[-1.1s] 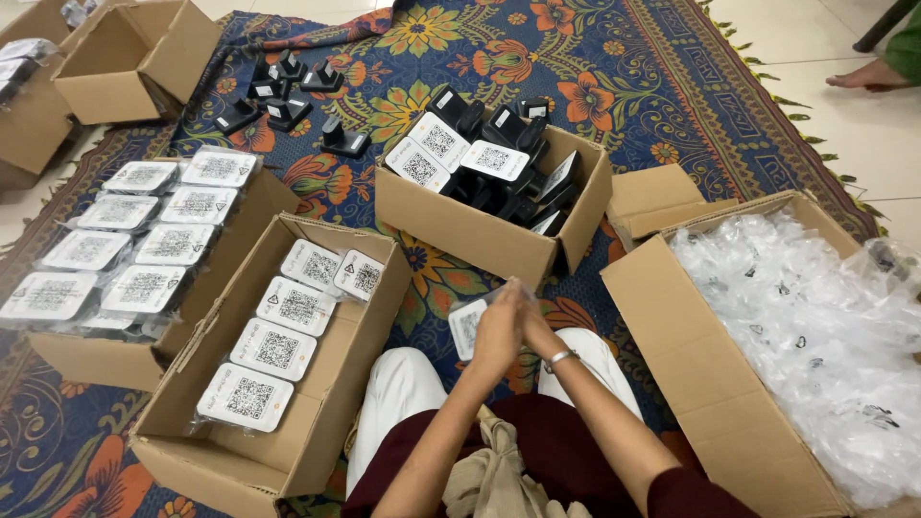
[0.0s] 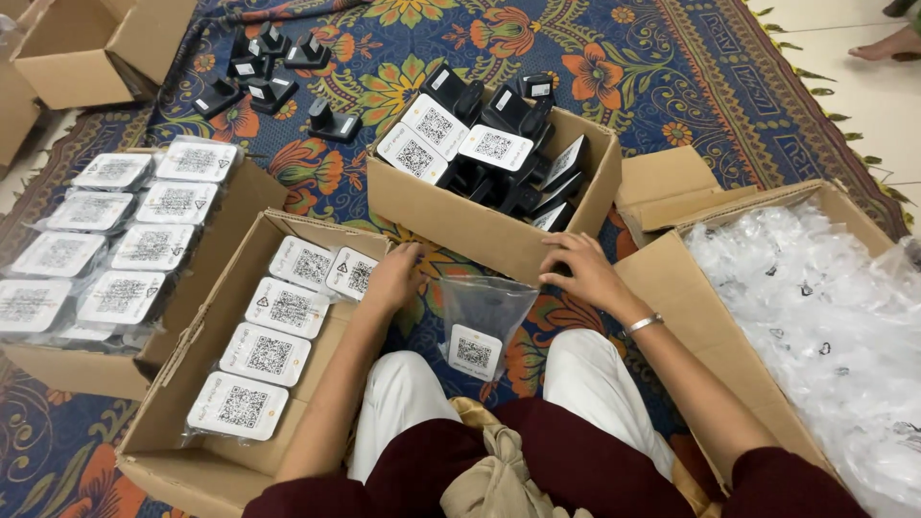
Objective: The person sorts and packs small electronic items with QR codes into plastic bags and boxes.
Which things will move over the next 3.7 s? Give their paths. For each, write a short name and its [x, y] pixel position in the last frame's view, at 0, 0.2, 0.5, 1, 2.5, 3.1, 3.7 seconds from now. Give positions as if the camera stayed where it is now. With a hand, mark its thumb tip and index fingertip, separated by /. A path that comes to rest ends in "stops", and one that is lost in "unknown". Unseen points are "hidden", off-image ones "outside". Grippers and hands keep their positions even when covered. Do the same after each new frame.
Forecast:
QR code stand in clear plastic bag: [475, 350] [474, 347] [474, 351] [473, 349] [325, 306] [352, 310] [344, 318]
left hand: [427, 279]/[425, 252] [439, 301]/[434, 280] [474, 296]/[468, 284] [458, 288]/[457, 282] [333, 335]/[313, 315] [373, 327]/[355, 313] [349, 346]/[345, 343]
right hand: [541, 288]/[544, 283] [517, 315]/[540, 262] [511, 317]/[504, 314] [479, 314]/[477, 314] [372, 360]/[352, 283] [403, 350]/[365, 308] [384, 360]/[357, 316]

